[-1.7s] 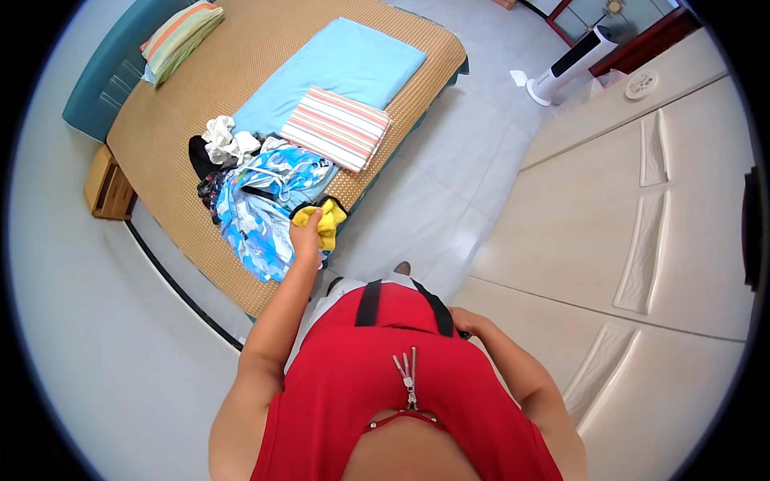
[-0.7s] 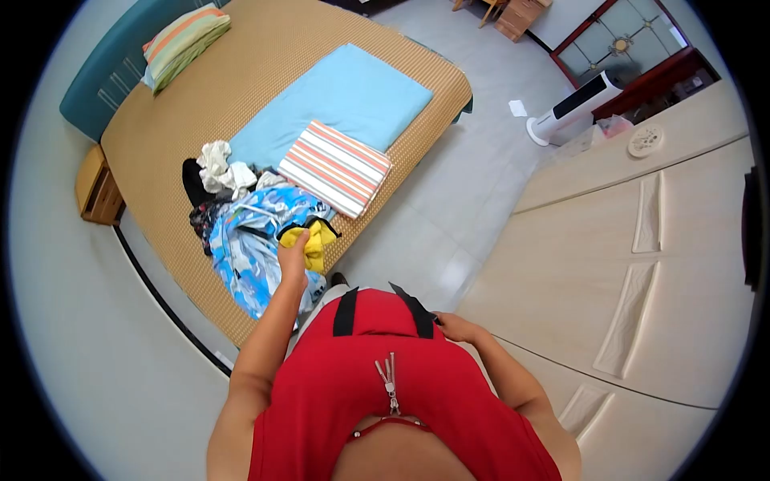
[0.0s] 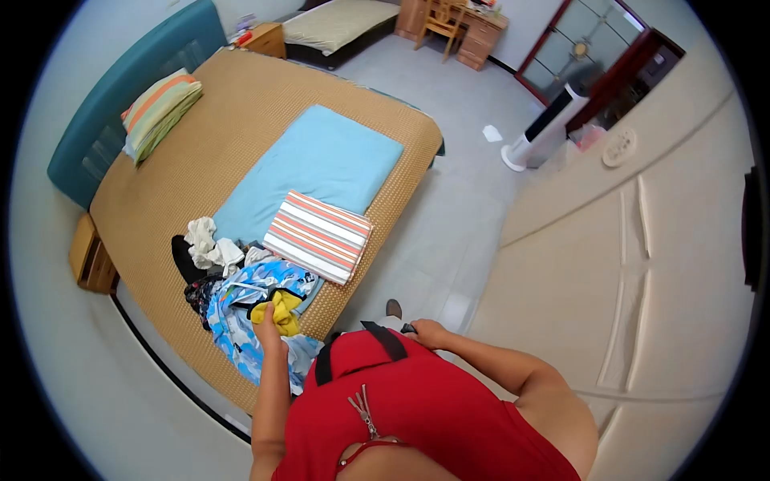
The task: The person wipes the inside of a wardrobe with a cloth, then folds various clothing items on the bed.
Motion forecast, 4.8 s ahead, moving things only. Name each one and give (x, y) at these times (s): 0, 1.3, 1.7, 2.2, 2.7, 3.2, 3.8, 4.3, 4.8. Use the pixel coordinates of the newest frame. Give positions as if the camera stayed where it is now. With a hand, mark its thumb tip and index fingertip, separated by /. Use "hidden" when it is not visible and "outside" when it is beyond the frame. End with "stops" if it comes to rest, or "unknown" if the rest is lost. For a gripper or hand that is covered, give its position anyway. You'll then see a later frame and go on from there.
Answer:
yellow cleaning cloth: (279, 311) (336, 269) (356, 254) (409, 214) (435, 181) (451, 171) (488, 167) (541, 144) (549, 102)
left hand: (272, 303)/(268, 303) (319, 271)/(314, 274) (335, 259)/(327, 265) (371, 219)/(370, 220) (399, 181)/(402, 191) (375, 168)/(380, 176) (398, 162)/(392, 163) (426, 141)/(423, 146) (433, 118)/(429, 123)
right hand: (403, 337)/(413, 332) (467, 278)/(452, 263) (473, 276)/(458, 269) (453, 244)/(443, 215) (422, 208)/(419, 199) (463, 201)/(461, 194) (485, 184)/(480, 188) (534, 152)/(527, 152) (545, 113)/(538, 113)

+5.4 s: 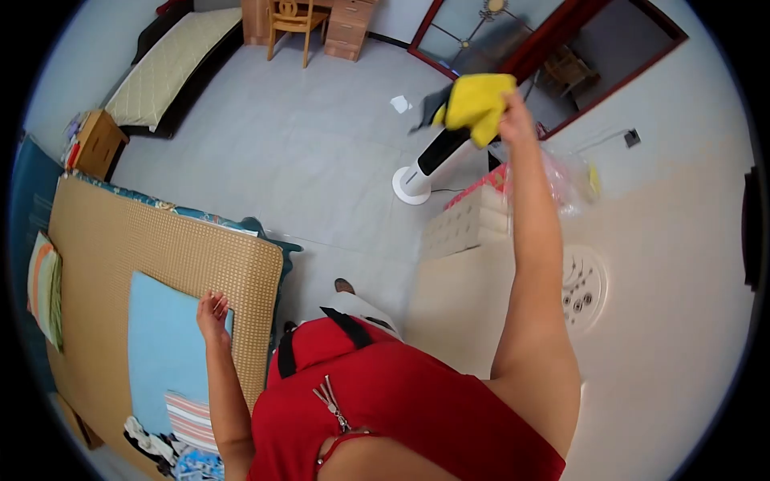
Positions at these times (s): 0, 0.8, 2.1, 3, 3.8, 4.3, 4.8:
yellow cleaning cloth: (474, 103) (461, 120) (380, 185) stops
folded striped cloth: (192, 421) (192, 421) (192, 421) (192, 421) (203, 422) (192, 393) (197, 384)
blue and white camouflage jacket: (199, 465) (199, 465) (199, 465) (199, 465) (199, 465) (202, 476) outside
left hand: (206, 295)/(210, 291) (241, 340)/(242, 338) (277, 451)/(282, 448) outside (217, 467)/(218, 467) (224, 467)/(226, 467) outside
right hand: (502, 90)/(495, 82) (463, 109)/(466, 112) (320, 319)/(315, 314) (220, 407)/(218, 400) (198, 418)/(201, 405) (184, 395)/(184, 386) (198, 472)/(180, 471)

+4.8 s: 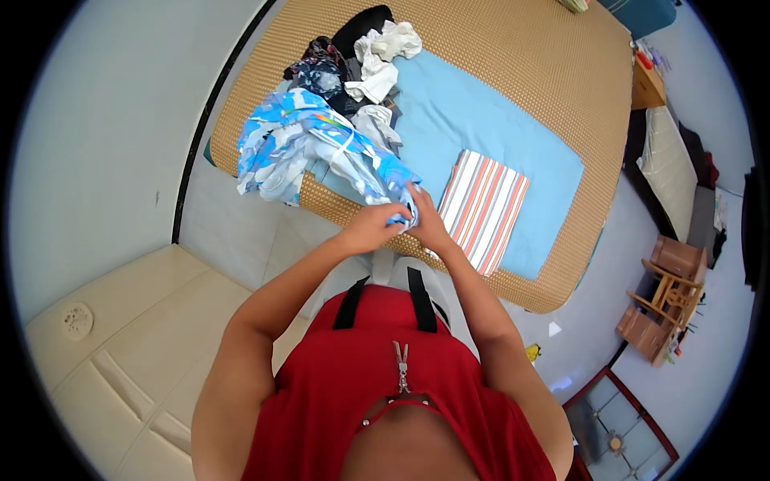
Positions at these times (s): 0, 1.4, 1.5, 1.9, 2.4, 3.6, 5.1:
blue and white camouflage jacket: (319, 147) (345, 93) (350, 85) (299, 112) (314, 105) (288, 164) (215, 206)
left hand: (402, 228)/(407, 216) (170, 102)/(257, 74) (158, 97)/(262, 63) (132, 105)/(195, 64) (87, 173)/(113, 127) (259, 187)/(320, 175) (108, 260)/(104, 227)

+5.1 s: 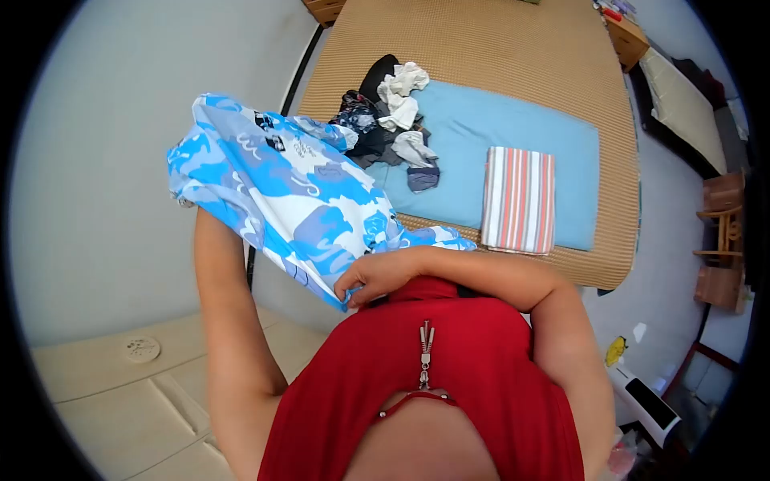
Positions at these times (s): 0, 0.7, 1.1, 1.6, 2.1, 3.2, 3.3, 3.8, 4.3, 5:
blue and white camouflage jacket: (289, 192) (271, 176) (278, 181) (272, 182) (329, 161) (393, 148) (382, 142) (323, 114) (313, 121) (330, 139)
left hand: (204, 191)/(204, 176) (199, 221)/(201, 205) (193, 226)/(197, 212) (195, 226)/(200, 214) (259, 169)/(264, 164) (324, 128)/(332, 120) (305, 109)/(316, 100) (236, 85)/(251, 72) (232, 75)/(244, 64) (246, 89)/(260, 77)
right hand: (351, 309)/(348, 306) (350, 202)/(345, 199) (337, 151)/(327, 144) (331, 155)/(324, 152) (377, 94)/(372, 93) (408, 112)/(405, 100) (408, 112)/(402, 96) (412, 126)/(412, 124) (395, 167)/(410, 130) (413, 214)/(409, 207)

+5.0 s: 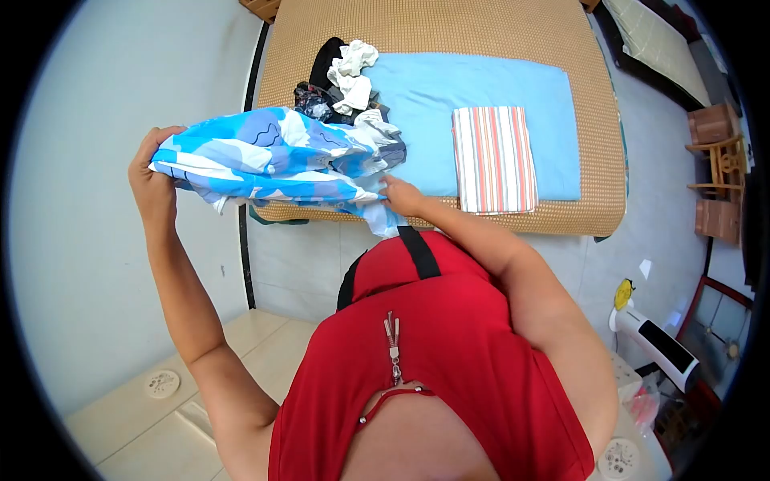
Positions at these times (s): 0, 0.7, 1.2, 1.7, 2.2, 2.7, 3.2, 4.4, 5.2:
blue and white camouflage jacket: (277, 159) (305, 130) (323, 130) (342, 119) (380, 202) (345, 214) (345, 215) (346, 229) (555, 85)
left hand: (173, 150)/(182, 134) (174, 170)/(178, 151) (206, 165)/(210, 159) (213, 149)/(221, 145) (272, 295)/(280, 278) (286, 149)/(281, 131) (365, 206)/(371, 188) (330, 211)/(346, 210) (350, 192)/(355, 194)
right hand: (383, 204)/(379, 197) (441, 69)/(439, 66) (482, 75)/(475, 68) (518, 63)/(513, 57) (469, 51)/(469, 40) (359, 231)/(356, 241) (352, 183)/(337, 194) (376, 234)/(376, 227) (571, 106)/(557, 100)

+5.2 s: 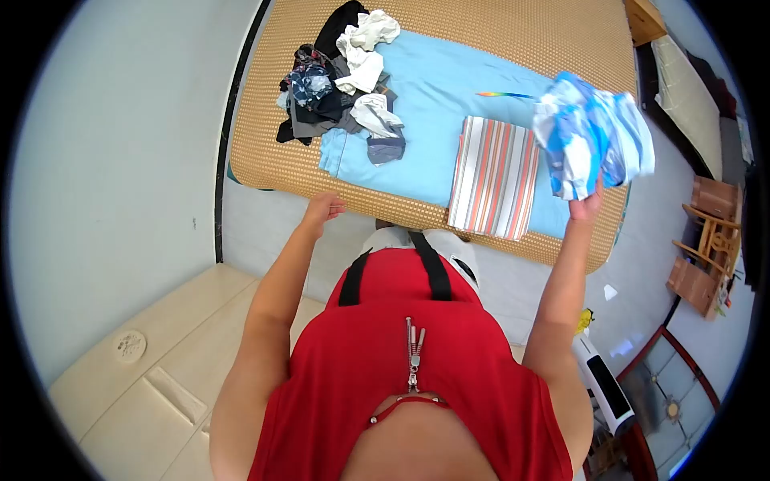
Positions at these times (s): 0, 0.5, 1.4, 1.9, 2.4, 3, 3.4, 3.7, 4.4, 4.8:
blue and white camouflage jacket: (587, 135) (558, 156) stops
navy patterned underwear: (309, 84) (309, 84) (299, 88) (339, 163) (321, 159) (321, 167) (330, 172) (335, 179) (346, 163) (352, 173)
left hand: (334, 193)/(339, 195) (323, 150)/(326, 151) (312, 112)/(322, 111) (338, 187)/(347, 191) (313, 133)/(328, 130) (322, 152)/(336, 134) (323, 181)/(323, 171) (311, 161)/(307, 153) (288, 161)/(283, 154) (293, 149)/(291, 147)
right hand: (599, 171)/(586, 156) (482, 209)/(481, 205) (375, 187)/(375, 187) (355, 160)/(352, 154) (325, 209)/(320, 209) (340, 162)/(357, 123) (345, 184)/(354, 180) (351, 176)/(361, 170) (413, 201)/(419, 195) (435, 187)/(444, 189)

